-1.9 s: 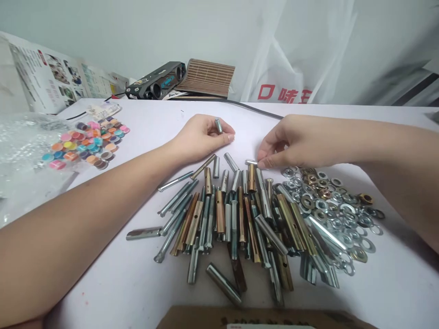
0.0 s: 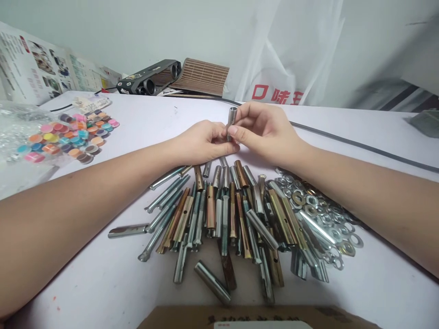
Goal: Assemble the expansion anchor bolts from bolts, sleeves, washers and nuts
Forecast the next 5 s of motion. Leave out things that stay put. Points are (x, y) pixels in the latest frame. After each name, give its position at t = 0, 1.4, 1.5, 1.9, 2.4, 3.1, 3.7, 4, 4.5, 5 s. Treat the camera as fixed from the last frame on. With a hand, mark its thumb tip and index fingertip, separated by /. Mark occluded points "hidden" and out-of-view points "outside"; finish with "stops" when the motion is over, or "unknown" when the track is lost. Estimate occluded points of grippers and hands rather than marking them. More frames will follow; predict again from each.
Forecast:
silver expansion sleeve: (231, 120) (231, 140) stops
small silver washer: hidden hidden hidden hidden hidden hidden (289, 160) (284, 157) (236, 123) (232, 125)
left hand: (240, 149)/(236, 151) (239, 135)/(234, 135) (241, 140)/(236, 138) (241, 141)/(237, 137) (241, 134)/(234, 133) (238, 144)/(235, 139) (237, 144)/(235, 138) (240, 145)/(236, 139) (238, 147)/(237, 142) (238, 147)/(234, 144)
right hand: (223, 141)/(235, 128) (231, 154)/(225, 153) (231, 154)/(226, 154) (228, 152)/(227, 152) (233, 149)/(228, 149) (287, 162)/(297, 156) (290, 162)/(296, 158) (290, 154)/(303, 153) (236, 126)/(260, 124) (234, 125)/(260, 124)

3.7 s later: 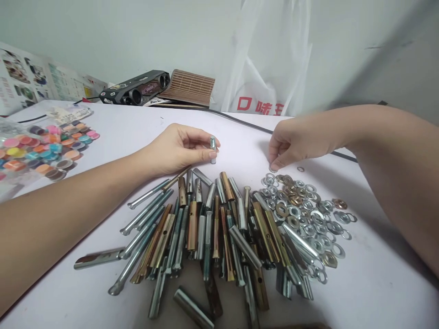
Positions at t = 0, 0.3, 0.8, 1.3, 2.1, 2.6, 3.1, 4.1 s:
small silver washer: (273, 170) (268, 167) (219, 136) (215, 139) (215, 145) stops
left hand: (221, 157)/(220, 150) (224, 158)/(220, 152) (222, 160)/(222, 153) (222, 160)/(220, 156) (223, 159)/(219, 158) (221, 161)/(220, 159) (222, 164)/(220, 161) (222, 164)/(214, 163)
right hand: (274, 172)/(280, 168) (274, 165)/(286, 163) (219, 139)/(242, 137) (217, 139)/(241, 137) (251, 144)/(270, 144) (266, 180)/(292, 177) unknown

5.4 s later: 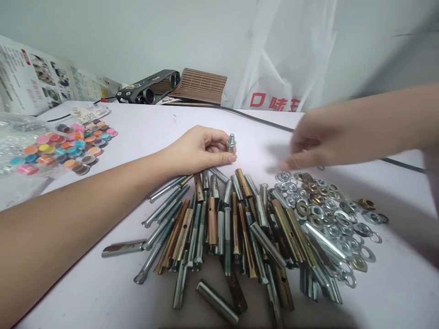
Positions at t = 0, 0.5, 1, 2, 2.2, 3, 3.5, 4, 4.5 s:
silver hex nut: hidden (280, 174) (267, 164) (235, 138) (235, 137) (234, 136) (234, 137) stops
left hand: (239, 162)/(230, 161) (239, 161)/(234, 159) (240, 162)/(227, 161) (240, 161)/(240, 156) (239, 160)/(238, 157) (241, 160)/(243, 157) (242, 161)/(234, 163) (244, 164)/(238, 161) (242, 162)/(238, 161)
right hand: (271, 167)/(304, 160) (286, 177)/(290, 172) unknown

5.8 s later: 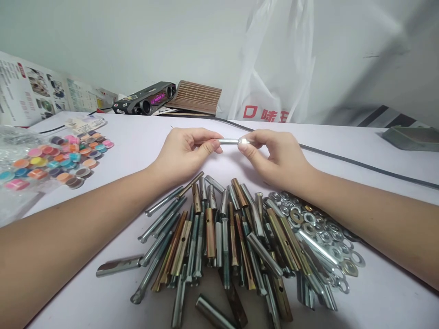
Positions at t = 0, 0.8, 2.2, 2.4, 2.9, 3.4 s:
silver expansion sleeve: (228, 142) (232, 144) (234, 144) (231, 145) (233, 142) (236, 146)
small silver washer: (239, 143) (246, 147) (247, 145) (242, 146) (244, 143) (250, 145)
silver hex nut: (244, 143) (249, 147) (250, 145) (245, 146) (247, 143) (253, 145)
left hand: (224, 142)/(224, 141) (221, 142)/(227, 144) (225, 146)/(229, 145) (221, 140)/(218, 160) (224, 141)/(224, 152) (225, 150)/(227, 156)
right hand: (240, 146)/(239, 149) (242, 152)/(234, 142) (248, 135)/(249, 157) (244, 146)/(239, 149) (244, 143)/(241, 151) (255, 131)/(253, 161)

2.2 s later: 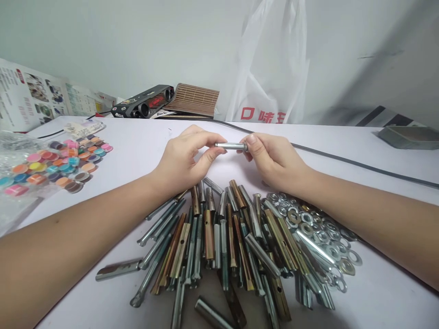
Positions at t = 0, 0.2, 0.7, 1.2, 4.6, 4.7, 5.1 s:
silver threaded anchor bolt: (230, 146) (227, 148) (229, 145) (232, 148) (391, 151) stops
silver expansion sleeve: (231, 146) (228, 148) (230, 145) (233, 148) (389, 150) stops
small silver washer: (244, 147) (239, 149) (241, 145) (247, 148) (401, 156) stops
silver hex nut: (246, 147) (241, 149) (243, 145) (249, 148) (405, 157) stops
left hand: (222, 149)/(227, 147) (219, 143)/(216, 162) (221, 144)/(221, 155) (222, 152)/(225, 158) (209, 137)/(211, 156) (211, 137)/(211, 157) (219, 150)/(211, 167)
right hand: (244, 138)/(246, 159) (241, 148)/(236, 151) (241, 145)/(238, 153) (251, 134)/(250, 162) (327, 137)/(351, 131) (314, 154)/(329, 148) unknown

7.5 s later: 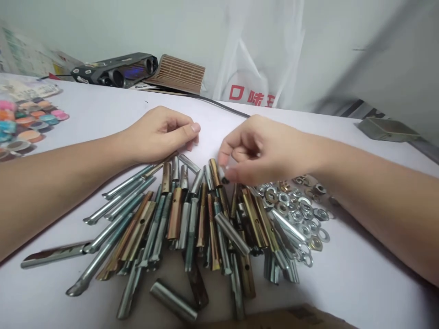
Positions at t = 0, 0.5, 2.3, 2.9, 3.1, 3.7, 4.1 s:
silver expansion sleeve: (223, 175) (218, 150) (204, 136) (203, 138) (199, 131) (202, 110) (208, 109)
silver threaded anchor bolt: hidden hidden (216, 212) (211, 171) (209, 144) (209, 141) (207, 140)
left hand: (203, 130)/(192, 149) (203, 134)/(195, 148) (209, 149)/(197, 149) (205, 155)/(194, 150) (209, 142)/(200, 149) (206, 96)/(202, 119) (211, 99)/(204, 119)
right hand: (228, 177)/(231, 175) (211, 149)/(217, 152) (216, 202)/(241, 208) (215, 136)/(231, 149) (211, 125)/(224, 134) (206, 144)/(216, 150) (204, 145)/(219, 155)

